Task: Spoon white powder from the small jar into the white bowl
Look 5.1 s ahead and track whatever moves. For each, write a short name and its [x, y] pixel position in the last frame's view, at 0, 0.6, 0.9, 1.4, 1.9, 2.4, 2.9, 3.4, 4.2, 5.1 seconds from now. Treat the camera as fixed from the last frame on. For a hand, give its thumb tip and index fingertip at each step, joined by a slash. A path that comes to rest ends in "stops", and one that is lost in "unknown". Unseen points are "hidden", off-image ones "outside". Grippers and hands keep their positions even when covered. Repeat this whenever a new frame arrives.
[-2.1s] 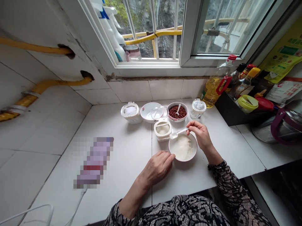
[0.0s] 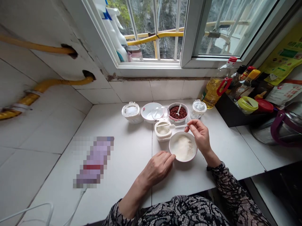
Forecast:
small white plastic spoon: [179, 126] [184, 141] [180, 149] [183, 141] [178, 125] [183, 138] [180, 147] [180, 136] [171, 129] [183, 142]
right hand: [190, 125]/[187, 125] [190, 137]/[187, 141] [184, 141]/[182, 146] [191, 132]/[189, 134] [189, 125]/[186, 125] [191, 134]/[188, 139] [185, 138]/[183, 142] [189, 129]/[187, 131] [182, 133]/[176, 134] [189, 135]/[186, 139]

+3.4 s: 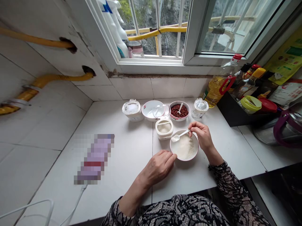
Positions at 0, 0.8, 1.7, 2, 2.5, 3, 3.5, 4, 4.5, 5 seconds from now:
small white plastic spoon: [181, 134] [173, 127] [184, 141] [182, 147] [185, 139] [180, 127] [180, 128] [182, 146] [184, 140] [180, 126]
right hand: [190, 128]/[189, 129] [183, 132]/[177, 133] [190, 134]/[187, 138] [185, 140]/[184, 145] [193, 131]/[191, 133] [190, 125]/[188, 125] [191, 129]/[186, 131] [186, 139]/[185, 144] [192, 131]/[190, 134] [191, 124]/[189, 125]

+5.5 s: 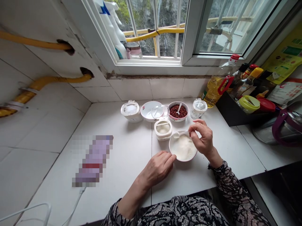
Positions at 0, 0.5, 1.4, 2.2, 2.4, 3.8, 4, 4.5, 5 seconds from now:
small white plastic spoon: [182, 134] [180, 146] [181, 132] [183, 144] [181, 148] [183, 135] [180, 126] [184, 140] [183, 147]
right hand: [192, 131]/[188, 134] [184, 139]/[183, 144] [190, 126]/[189, 128] [188, 138]/[187, 143] [185, 140]/[184, 146] [192, 129]/[191, 130] [191, 124]/[189, 125] [192, 136]/[190, 140] [189, 138]/[187, 144]

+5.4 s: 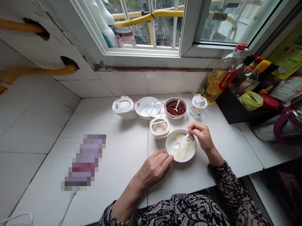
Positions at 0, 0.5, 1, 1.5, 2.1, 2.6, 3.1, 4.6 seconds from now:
small white plastic spoon: [182, 140] [173, 124] [184, 138] [181, 142] [178, 130] [179, 133] [178, 144] [177, 146]
right hand: [191, 132]/[190, 134] [184, 127]/[181, 127] [192, 137]/[188, 142] [190, 135]/[187, 139] [189, 127]/[187, 128] [190, 134]/[185, 137] [185, 137]/[183, 143] [183, 141]/[182, 146]

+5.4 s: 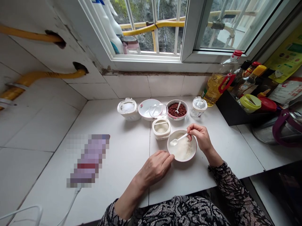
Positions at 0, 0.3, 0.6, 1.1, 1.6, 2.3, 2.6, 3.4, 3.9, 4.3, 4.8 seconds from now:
small white plastic spoon: [180, 138] [176, 124] [172, 128] [177, 144] [180, 144] [168, 127] [181, 135] [181, 145] [180, 125] [175, 128] [180, 149]
right hand: [190, 132]/[188, 133] [186, 125]/[184, 126] [183, 133]/[177, 135] [183, 142]/[180, 146] [188, 138]/[187, 142] [180, 130]/[174, 133] [190, 132]/[187, 137] [188, 137]/[187, 141] [191, 122]/[189, 124] [186, 132]/[181, 134] [187, 143]/[186, 149]

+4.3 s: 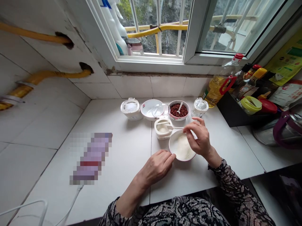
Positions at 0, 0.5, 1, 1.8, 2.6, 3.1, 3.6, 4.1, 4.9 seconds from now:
small white plastic spoon: [176, 128] [181, 149] [185, 141] [177, 131] [182, 148] [184, 143] [179, 127] [186, 143] [181, 147]
right hand: [187, 132]/[182, 134] [188, 143]/[187, 148] [194, 134]/[192, 136] [188, 132]/[184, 136] [189, 140]/[189, 145] [193, 135]/[191, 138] [189, 124]/[187, 125] [193, 143]/[188, 144] [239, 163]/[241, 156]

